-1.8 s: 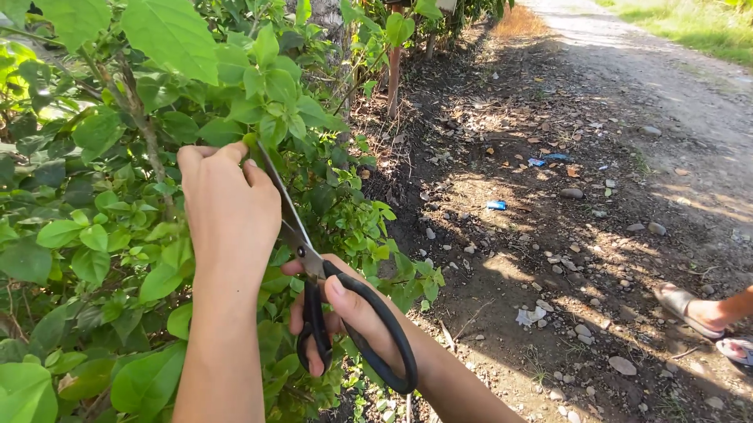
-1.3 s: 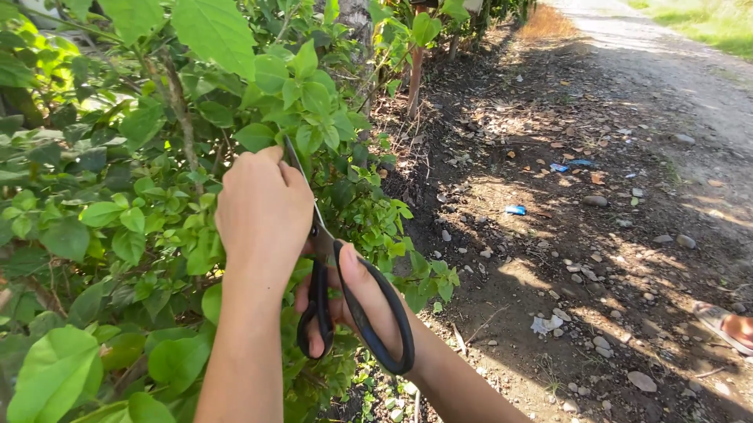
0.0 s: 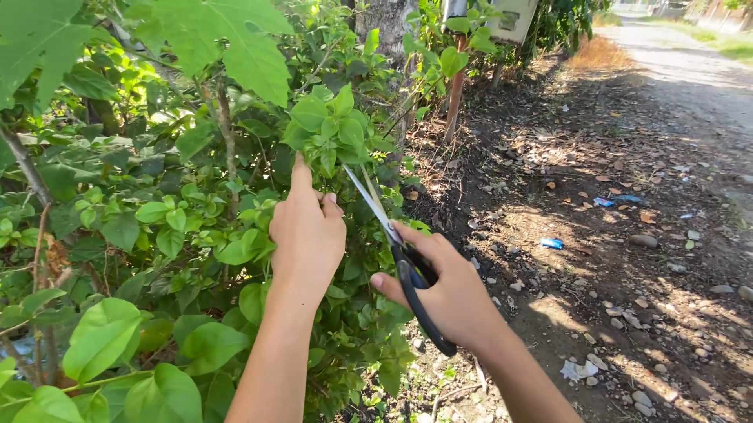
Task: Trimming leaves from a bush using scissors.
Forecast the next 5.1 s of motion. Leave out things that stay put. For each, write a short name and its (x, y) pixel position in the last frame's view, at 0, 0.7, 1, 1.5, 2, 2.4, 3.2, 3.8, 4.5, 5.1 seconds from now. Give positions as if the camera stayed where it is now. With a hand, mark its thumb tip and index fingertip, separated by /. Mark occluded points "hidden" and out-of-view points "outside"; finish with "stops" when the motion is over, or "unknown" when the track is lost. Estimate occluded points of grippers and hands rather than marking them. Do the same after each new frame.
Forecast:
black-handled scissors: (400, 253) (414, 240) (407, 228) (427, 235) (410, 275) (403, 249) (403, 259) (403, 269) (407, 273) (419, 269)
left hand: (327, 199)/(300, 155) (347, 207)/(312, 150) (350, 201)/(319, 150) (360, 196)/(316, 153) (361, 184)/(333, 145) (373, 192)/(357, 166) (381, 196)/(369, 165) (379, 210)/(362, 176) (381, 212)/(356, 182) (394, 216)/(378, 194)
right hand: (376, 282)/(398, 227) (406, 275)/(409, 219) (405, 251)/(400, 208) (405, 256)/(416, 219) (385, 302)/(406, 263) (379, 259)/(387, 224) (384, 266)/(394, 254) (382, 277)/(384, 252) (386, 286)/(396, 272) (400, 278)/(406, 238)

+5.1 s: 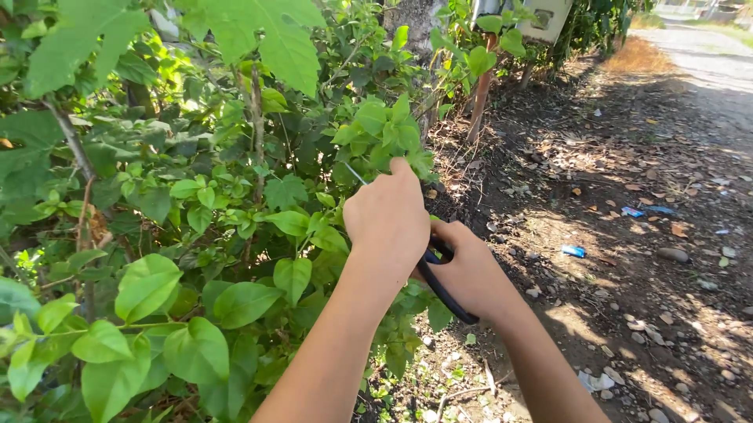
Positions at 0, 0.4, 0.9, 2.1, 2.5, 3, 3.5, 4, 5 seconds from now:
black-handled scissors: (428, 258) (432, 258) (425, 264) (452, 233) (407, 232) (410, 229) (416, 232) (426, 252) (454, 276)
left hand: (406, 205)/(392, 183) (415, 214)/(401, 189) (411, 213)/(399, 193) (372, 193)/(367, 172) (363, 197)/(352, 165) (362, 188)/(353, 165) (365, 180)/(356, 156) (364, 149)/(364, 164) (372, 194)/(369, 200)
right hand: (408, 266)/(417, 228) (418, 235)/(415, 212) (413, 247)/(415, 228) (437, 245)/(427, 224) (416, 238)/(384, 229) (432, 234)/(374, 233) (408, 255)/(390, 236) (414, 266)/(399, 246) (453, 314)/(424, 275)

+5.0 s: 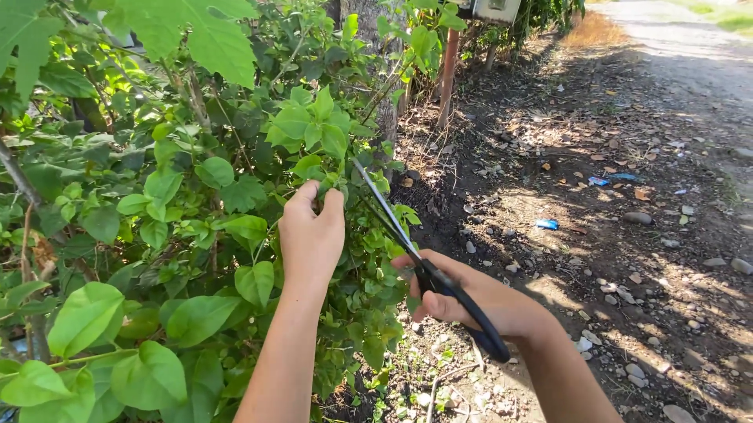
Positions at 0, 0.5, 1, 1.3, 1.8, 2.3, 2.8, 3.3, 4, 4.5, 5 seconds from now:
black-handled scissors: (422, 266) (410, 246) (408, 258) (425, 269) (403, 256) (390, 251) (388, 242) (418, 243) (378, 232) (393, 260) (381, 255)
left hand: (336, 191)/(335, 197) (342, 204)/(338, 217) (341, 206)/(337, 213) (345, 205)/(341, 209) (314, 194)/(296, 154) (319, 199)/(272, 167) (329, 196)/(328, 180) (311, 195)/(308, 169) (306, 210)/(302, 182) (309, 214)/(312, 177) (322, 213)/(321, 173)
right hand: (421, 303)/(395, 267) (399, 271)/(390, 249) (392, 280)/(386, 264) (414, 290)/(407, 274) (389, 284)/(383, 254) (374, 293)/(388, 247) (381, 276)/(386, 228) (399, 266)/(402, 247) (377, 246)/(356, 247) (382, 300)/(367, 267) (360, 277)/(364, 271)

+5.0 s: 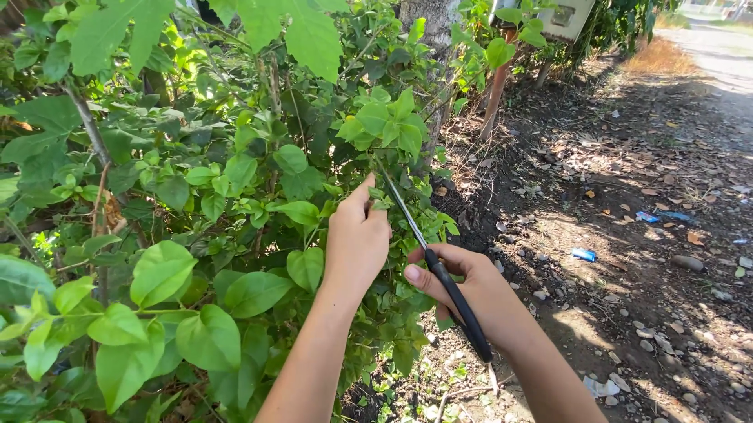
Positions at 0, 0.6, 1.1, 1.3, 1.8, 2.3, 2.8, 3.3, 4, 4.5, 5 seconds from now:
black-handled scissors: (429, 255) (441, 242) (447, 236) (434, 232) (419, 207) (437, 215) (422, 201) (432, 258) (394, 335) (417, 369) (427, 370)
left hand: (377, 205)/(380, 165) (384, 208)/(370, 173) (382, 211)/(371, 172) (384, 213)/(376, 176) (381, 216)/(370, 179) (385, 218)/(376, 179) (384, 219)/(374, 180) (374, 227)/(381, 206) (325, 233)/(338, 226) (352, 246)/(365, 237) (348, 249)/(356, 244)
right hand: (408, 272)/(409, 268) (469, 252)/(411, 261) (471, 237)/(416, 256) (450, 229)/(404, 246) (429, 195)/(395, 225) (452, 203)/(406, 230) (430, 196)/(398, 218) (420, 284)/(415, 275) (413, 373)/(425, 372) (431, 415)/outside (443, 408)/outside

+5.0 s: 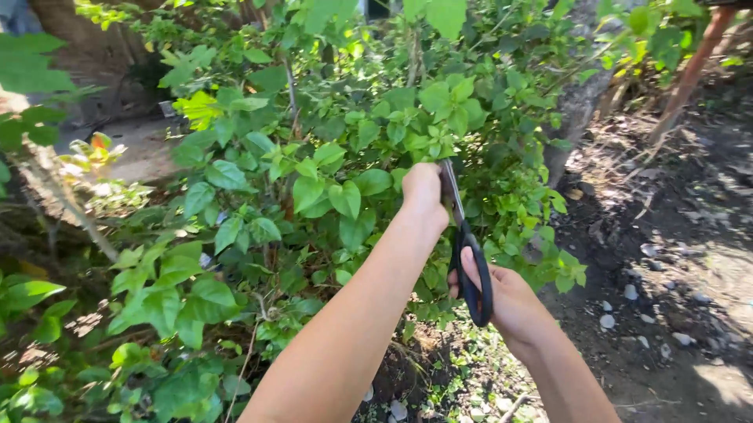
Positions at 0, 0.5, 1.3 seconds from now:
black-handled scissors: (464, 231) (495, 188) (518, 189)
left hand: (439, 167)/(445, 165) (441, 169)/(450, 169) (433, 184)/(441, 181)
right hand: (466, 252)/(451, 283) (506, 211)/(476, 244) (517, 212)/(498, 240)

